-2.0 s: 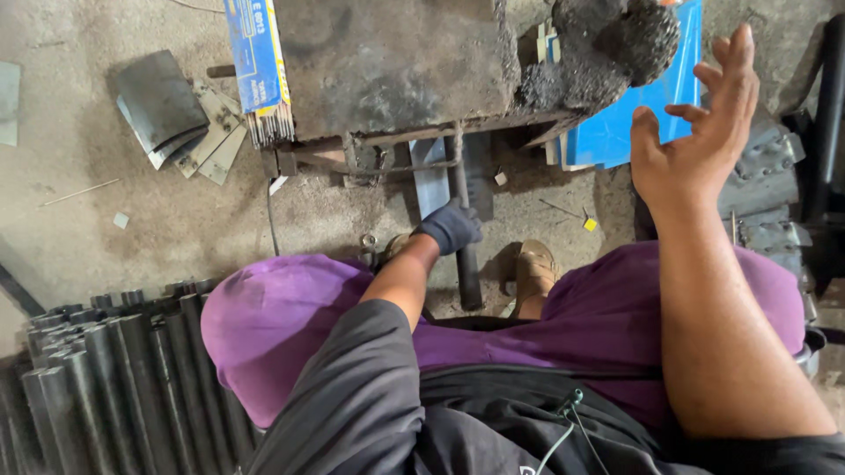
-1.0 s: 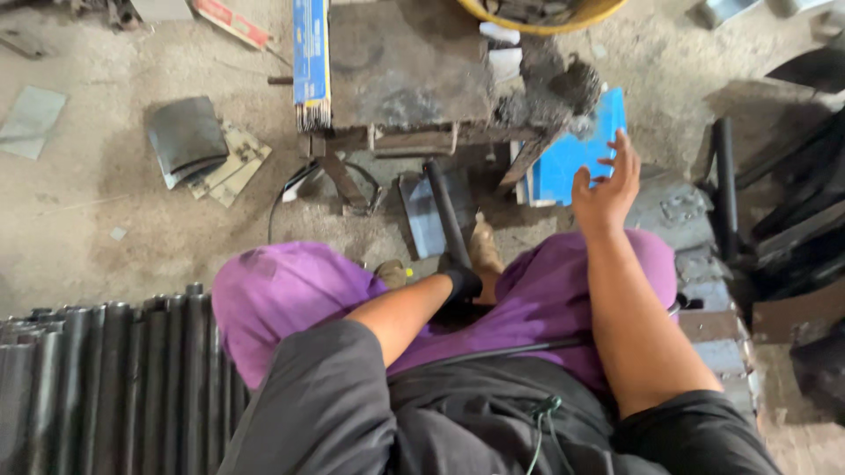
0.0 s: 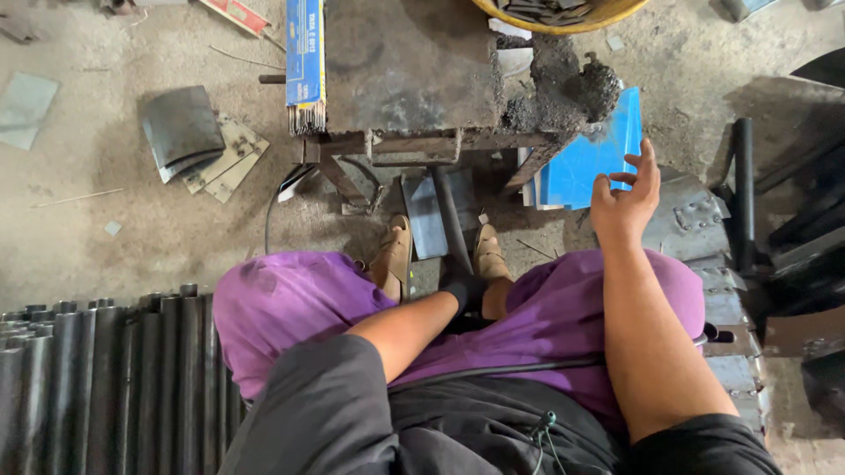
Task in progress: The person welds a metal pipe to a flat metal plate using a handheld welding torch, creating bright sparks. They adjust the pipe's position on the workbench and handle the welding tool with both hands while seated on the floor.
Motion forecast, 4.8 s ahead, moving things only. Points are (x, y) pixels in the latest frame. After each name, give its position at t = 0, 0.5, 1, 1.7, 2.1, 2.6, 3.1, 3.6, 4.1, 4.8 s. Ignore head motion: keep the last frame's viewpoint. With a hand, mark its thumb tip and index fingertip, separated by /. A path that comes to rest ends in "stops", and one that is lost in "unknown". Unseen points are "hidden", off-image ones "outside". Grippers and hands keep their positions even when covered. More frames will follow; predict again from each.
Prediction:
left hand: (491, 291)/(470, 274) (487, 294)/(462, 274) (481, 283)/(452, 263) (464, 210)/(463, 218) (474, 217)/(460, 218) (499, 251)/(473, 255) (461, 315)/(499, 290) (471, 321)/(506, 292) (482, 331)/(499, 296) (489, 328)/(511, 282)
right hand: (604, 179)/(646, 141) (600, 176)/(636, 135) (600, 178)/(637, 139) (593, 176)/(630, 137) (595, 176)/(631, 136) (595, 183)/(626, 145) (597, 184)/(633, 147) (598, 187)/(634, 151) (600, 189)/(637, 152) (603, 193)/(639, 157)

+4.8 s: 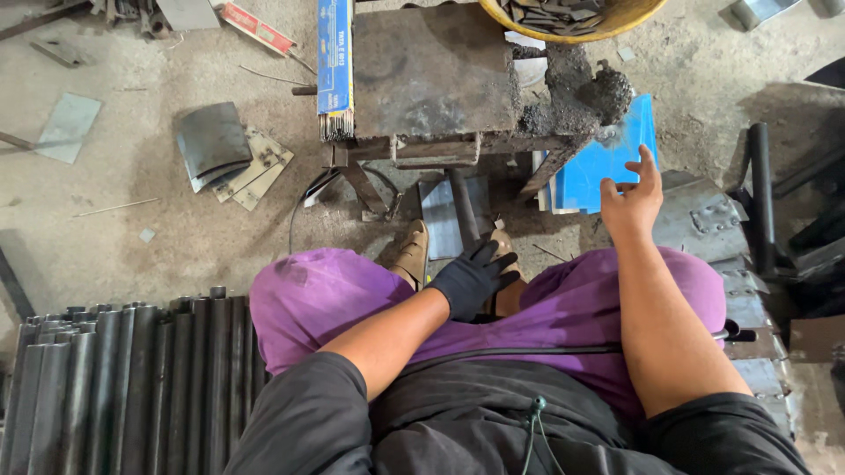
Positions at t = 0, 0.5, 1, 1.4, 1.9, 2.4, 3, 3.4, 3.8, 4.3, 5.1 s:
dark metal pipe with attached steel plate: (463, 214) (454, 211) (454, 211) (454, 211) (450, 205) (452, 207) (449, 215) (449, 215) (449, 213) (447, 205) (454, 211)
left hand: (499, 315)/(520, 270) (395, 190)/(346, 156) (407, 199)/(376, 163) (465, 269)/(491, 254) (474, 265)/(479, 262) (469, 266)/(483, 260) (393, 220)/(379, 171) (414, 243)/(431, 196) (469, 271)/(473, 268) (476, 263)/(479, 261) (413, 232)/(414, 175)
right hand: (609, 182)/(644, 146) (609, 181)/(642, 144) (643, 160)/(680, 116) (628, 156)/(661, 117) (628, 156)/(670, 115) (621, 150)/(655, 106) (614, 154)/(652, 111) (613, 154)/(649, 112) (619, 160)/(657, 118) (638, 176)/(679, 137) (598, 144)/(633, 99)

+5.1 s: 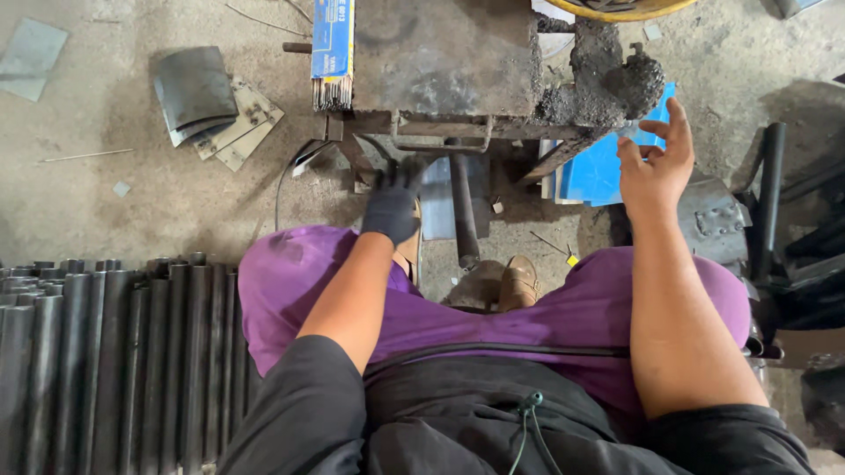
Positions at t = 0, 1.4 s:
dark metal pipe with attached steel plate: (462, 202) (530, 200)
left hand: (417, 220)/(424, 160) (529, 150)/(518, 128)
right hand: (626, 144)/(670, 99) (698, 156)/(753, 126)

